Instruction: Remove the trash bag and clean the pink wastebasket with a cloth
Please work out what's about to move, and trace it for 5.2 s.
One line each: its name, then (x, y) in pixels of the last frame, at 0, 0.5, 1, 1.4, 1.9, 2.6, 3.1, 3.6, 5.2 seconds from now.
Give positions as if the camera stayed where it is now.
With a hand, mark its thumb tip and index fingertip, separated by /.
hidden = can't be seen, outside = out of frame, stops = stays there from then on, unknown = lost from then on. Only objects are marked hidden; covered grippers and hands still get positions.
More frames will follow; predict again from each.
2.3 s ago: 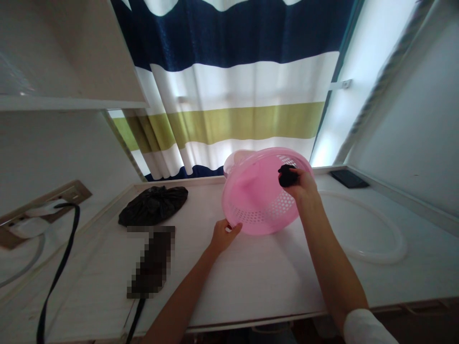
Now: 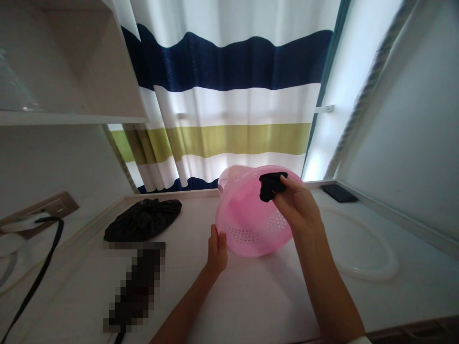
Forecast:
pink wastebasket: (261, 206) (261, 203) (250, 204) (250, 204) (251, 205) (252, 208) (254, 209) (252, 209) (246, 207)
black cloth: (271, 185) (233, 214) (229, 242) (250, 247) (301, 201) (252, 171) (282, 166) (306, 217) (210, 195)
right hand: (279, 178)/(279, 174) (231, 209)/(224, 199) (235, 247)/(218, 232) (258, 254)/(243, 241) (291, 211)/(283, 206) (261, 183)/(262, 185) (285, 180)/(280, 185) (290, 227)/(281, 222) (210, 196)/(219, 176)

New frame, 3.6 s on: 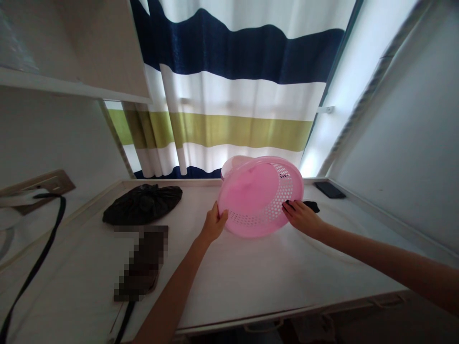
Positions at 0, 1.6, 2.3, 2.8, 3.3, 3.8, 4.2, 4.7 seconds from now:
black cloth: (306, 206) (224, 179) (283, 180) (262, 177) (303, 175) (305, 219) (254, 226) (226, 227)
left hand: (228, 211)/(226, 203) (208, 211)/(216, 219) (213, 211)/(216, 220) (214, 211)/(215, 219) (215, 211)/(216, 219) (216, 211)/(217, 219) (214, 212)/(216, 220) (212, 211)/(215, 221)
right hand: (291, 215)/(283, 210) (225, 180)/(233, 162) (286, 173)/(282, 168) (270, 191)/(260, 178) (284, 188)/(270, 182) (284, 222)/(275, 213) (257, 236)/(249, 225) (230, 237)/(223, 225)

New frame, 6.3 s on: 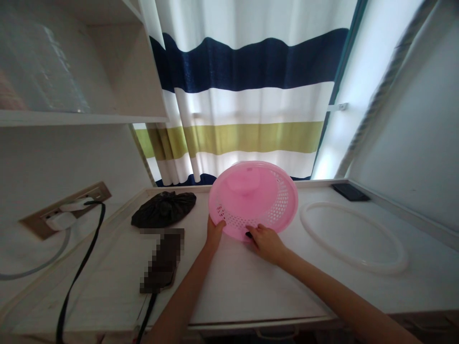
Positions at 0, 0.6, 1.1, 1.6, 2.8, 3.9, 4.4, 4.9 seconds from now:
pink wastebasket: (253, 201) (259, 207) (262, 206) (265, 205) (269, 201) stops
black cloth: (250, 234) (255, 220) (253, 219) (257, 218) (249, 199) (256, 221) (254, 220) (250, 205)
left hand: (226, 222)/(220, 208) (227, 231)/(223, 215) (231, 228)/(225, 215) (235, 233)/(234, 220) (233, 235)/(236, 226) (239, 232)/(236, 220) (238, 230)/(235, 218) (231, 227)/(232, 219)
right hand: (252, 240)/(248, 228) (253, 215)/(251, 210) (253, 223)/(253, 219) (258, 217)/(258, 218) (249, 197)/(249, 197) (257, 220)/(253, 220) (257, 219)/(253, 220) (252, 204)/(248, 204)

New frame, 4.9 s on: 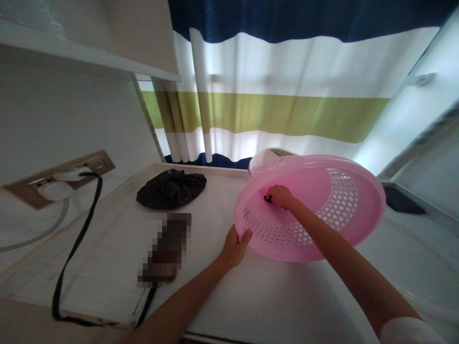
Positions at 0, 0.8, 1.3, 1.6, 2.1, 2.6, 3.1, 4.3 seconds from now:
pink wastebasket: (308, 206) (306, 199) (297, 203) (295, 204) (291, 206) (296, 206) (296, 202) (294, 193)
black cloth: (268, 199) (265, 191) (265, 197) (269, 205) (272, 217) (269, 207) (268, 199) (265, 187)
left hand: (249, 229)/(249, 217) (248, 225)/(230, 201) (248, 229)/(231, 207) (250, 232)/(229, 209) (250, 235)/(228, 212) (247, 233)/(230, 214) (245, 229)/(228, 208) (248, 225)/(236, 205)
right hand: (272, 198)/(267, 197) (264, 186)/(264, 185) (269, 196)/(269, 196) (272, 205)/(271, 205) (276, 216)/(274, 215) unknown

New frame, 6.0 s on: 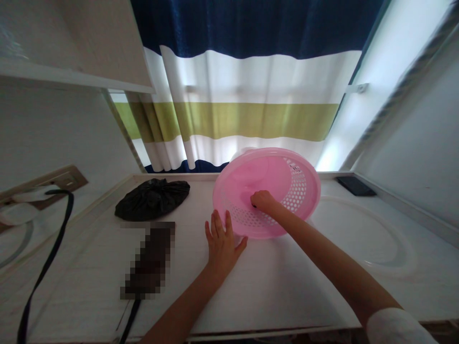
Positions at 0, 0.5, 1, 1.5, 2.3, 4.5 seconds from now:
pink wastebasket: (266, 193) (269, 188) (262, 187) (262, 187) (266, 187) (283, 211)
black cloth: hidden (254, 200) (249, 194) (246, 186) (246, 185) (262, 221)
left hand: (246, 236)/(229, 213) (240, 226)/(220, 205) (231, 219)/(209, 201) (228, 219)/(210, 201) (232, 220)/(214, 201) (241, 187)/(251, 159)

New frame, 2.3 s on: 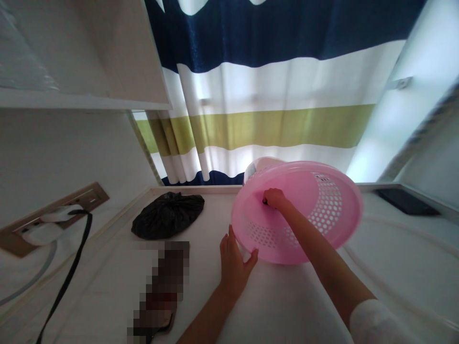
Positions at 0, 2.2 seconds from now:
pink wastebasket: (295, 210) (332, 259)
black cloth: (265, 201) (289, 250)
left hand: (254, 250)/(231, 226) (270, 220)/(281, 185)
right hand: (266, 200)/(267, 200) (293, 248)/(289, 246)

